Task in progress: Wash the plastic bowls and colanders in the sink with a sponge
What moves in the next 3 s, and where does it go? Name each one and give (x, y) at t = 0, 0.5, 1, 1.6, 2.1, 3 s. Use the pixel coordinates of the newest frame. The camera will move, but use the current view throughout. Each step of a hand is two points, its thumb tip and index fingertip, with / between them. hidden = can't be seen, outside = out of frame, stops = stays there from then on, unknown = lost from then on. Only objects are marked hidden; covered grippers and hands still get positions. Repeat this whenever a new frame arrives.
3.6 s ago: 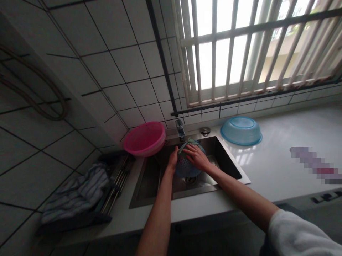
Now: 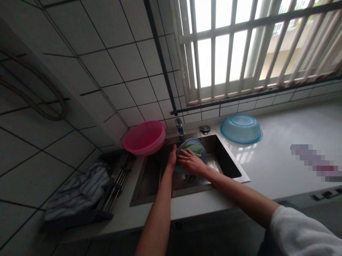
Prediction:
green sponge cloth: (193, 150) (187, 146) stops
right hand: (183, 162)/(176, 159) (189, 153)/(185, 146) (189, 153)/(184, 147) (184, 158)/(178, 152) (178, 168)/(172, 160) (186, 156)/(179, 151)

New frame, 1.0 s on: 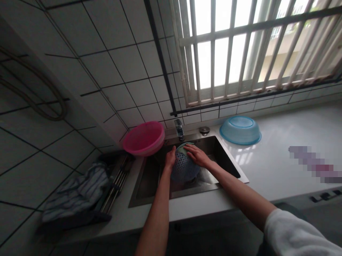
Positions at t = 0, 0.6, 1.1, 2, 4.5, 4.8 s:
green sponge cloth: (186, 148) (189, 147) (187, 151) (187, 149) (193, 143) (188, 149)
right hand: (188, 154)/(183, 148) (183, 159)/(178, 153) (177, 169)/(171, 161) (185, 157)/(178, 152) (192, 149)/(191, 147) (185, 157)/(185, 151)

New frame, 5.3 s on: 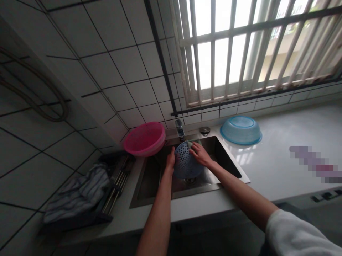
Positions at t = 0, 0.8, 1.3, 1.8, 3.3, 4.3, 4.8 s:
green sponge cloth: (192, 145) (190, 147) (185, 150) (191, 150) (191, 143) (183, 153) (188, 150)
right hand: (189, 151)/(187, 148) (192, 151)/(190, 145) (186, 156)/(183, 150) (179, 171)/(175, 165) (190, 148)/(190, 140) (182, 163)/(178, 155) (189, 153)/(188, 148)

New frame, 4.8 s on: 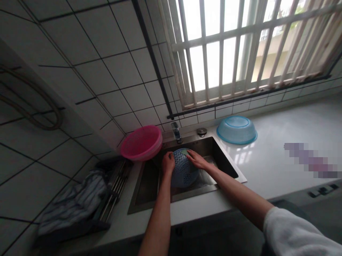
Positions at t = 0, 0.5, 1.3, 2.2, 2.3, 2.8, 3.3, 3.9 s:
blue perforated colander: (184, 168) (187, 162) (186, 162) (189, 170) (189, 169) (190, 171) (187, 175) (187, 171)
left hand: (172, 154)/(174, 154) (174, 150)/(176, 155) (174, 150)/(176, 155) (179, 154)/(179, 159) (178, 154)/(178, 157) (181, 159)/(181, 160) (178, 158)/(178, 163) (175, 153)/(178, 159)
right hand: (186, 156)/(186, 150) (175, 175)/(171, 166) (189, 151)/(190, 145) (177, 173)/(173, 166) (180, 166)/(177, 160) (188, 155)/(186, 152) (178, 171)/(174, 167) (178, 167)/(174, 162)

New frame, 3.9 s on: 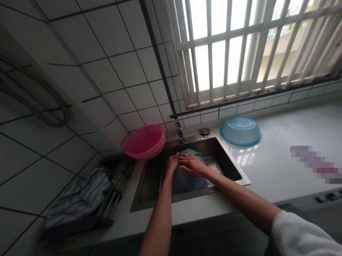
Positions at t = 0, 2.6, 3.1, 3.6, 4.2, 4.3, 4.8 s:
blue perforated colander: (190, 170) (144, 138) stops
green sponge cloth: (191, 154) hidden (207, 173) (196, 157) hidden hidden hidden
left hand: (178, 152)/(180, 158) (159, 142)/(155, 146) (170, 147)/(167, 144) (197, 152)/(198, 152) (174, 151)/(175, 150) stops

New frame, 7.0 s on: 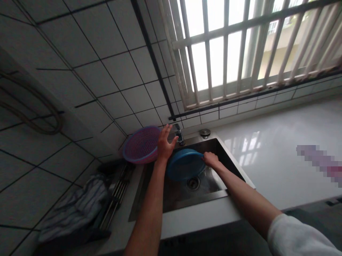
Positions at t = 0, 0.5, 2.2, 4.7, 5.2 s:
left hand: (177, 138)/(173, 127) (178, 128)/(180, 126) unknown
right hand: (201, 158)/(204, 158) (203, 157)/(206, 156) (202, 159)/(203, 156) (199, 150)/(199, 149) (198, 152)/(198, 151)

